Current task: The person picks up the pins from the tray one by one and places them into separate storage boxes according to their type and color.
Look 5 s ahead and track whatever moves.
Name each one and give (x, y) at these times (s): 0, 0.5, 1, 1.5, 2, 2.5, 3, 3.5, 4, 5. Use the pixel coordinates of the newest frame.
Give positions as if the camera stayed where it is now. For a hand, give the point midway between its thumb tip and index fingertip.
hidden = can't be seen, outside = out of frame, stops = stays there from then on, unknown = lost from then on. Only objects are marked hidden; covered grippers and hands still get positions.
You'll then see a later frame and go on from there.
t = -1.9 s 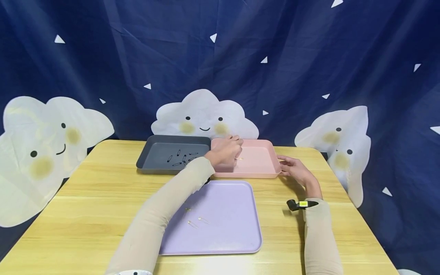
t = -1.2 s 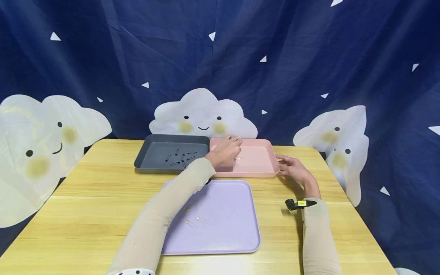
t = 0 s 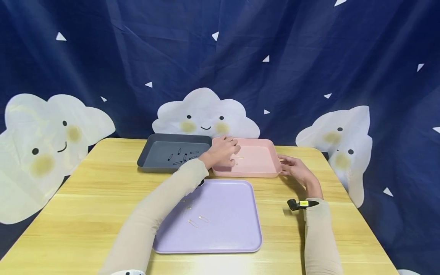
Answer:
left hand: (232, 157) (224, 160) (209, 171) (193, 183) (188, 198) (185, 201) (183, 200) (185, 199) stops

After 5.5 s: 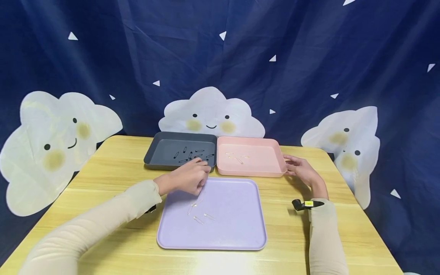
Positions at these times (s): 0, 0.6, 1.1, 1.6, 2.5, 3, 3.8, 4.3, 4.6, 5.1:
gold safety pin: (201, 187) (215, 167) (222, 154) (230, 150) (230, 156) (231, 157) hidden hidden hidden hidden
left hand: (197, 187) (211, 166) (220, 157) (226, 152) (226, 156) (227, 157) (226, 158) (223, 161) (218, 165) (207, 183)

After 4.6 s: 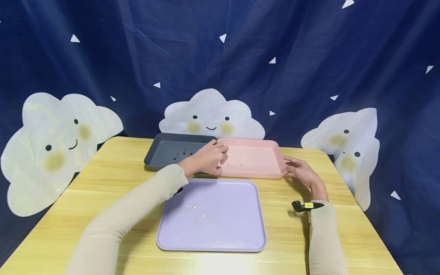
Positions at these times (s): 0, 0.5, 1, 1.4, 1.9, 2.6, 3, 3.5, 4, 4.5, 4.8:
gold safety pin: (193, 206) (193, 206) (194, 205) (194, 203) (195, 201) (197, 199) (204, 191) (216, 174) (232, 162) (245, 157) (248, 157)
left hand: (218, 166) (207, 184) (196, 204) (193, 206) (193, 202) (194, 200) (200, 192) (213, 175) (229, 162) (241, 157) (245, 158)

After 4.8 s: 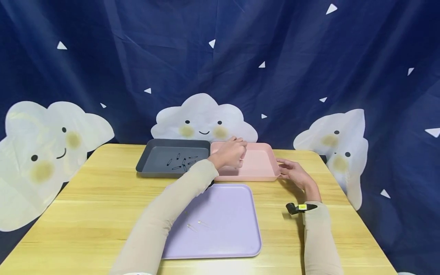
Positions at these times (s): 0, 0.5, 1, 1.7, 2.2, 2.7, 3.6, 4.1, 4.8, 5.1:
gold safety pin: (203, 224) (203, 224) (203, 224) (203, 224) (203, 224) (203, 224) (201, 219) (201, 217) stops
left hand: (238, 161) (240, 162) (242, 164) (237, 161) (223, 164) (210, 180) (201, 219) (198, 216) stops

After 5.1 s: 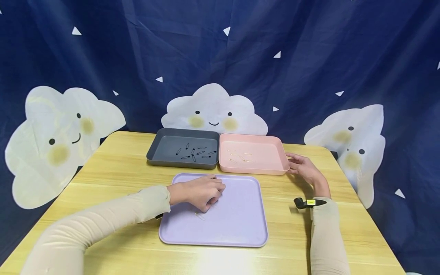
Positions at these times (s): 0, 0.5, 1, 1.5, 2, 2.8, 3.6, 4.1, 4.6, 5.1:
gold safety pin: (209, 205) (210, 203) (215, 189) (223, 168) (231, 152) (255, 150) (259, 154) (259, 155) (255, 158) (255, 158)
left hand: (207, 206) (209, 203) (215, 189) (221, 169) (228, 152) (252, 149) (255, 154) (255, 155) (258, 155) (256, 150)

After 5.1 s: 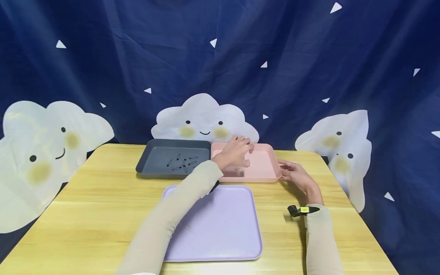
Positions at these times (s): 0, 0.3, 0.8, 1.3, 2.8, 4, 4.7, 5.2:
gold safety pin: (190, 229) (190, 229) (190, 229) (190, 229) (194, 225) (194, 221) (195, 219) (198, 212)
left hand: (248, 157) (236, 159) (214, 171) (204, 195) (190, 224) (191, 223) (192, 220) (194, 215)

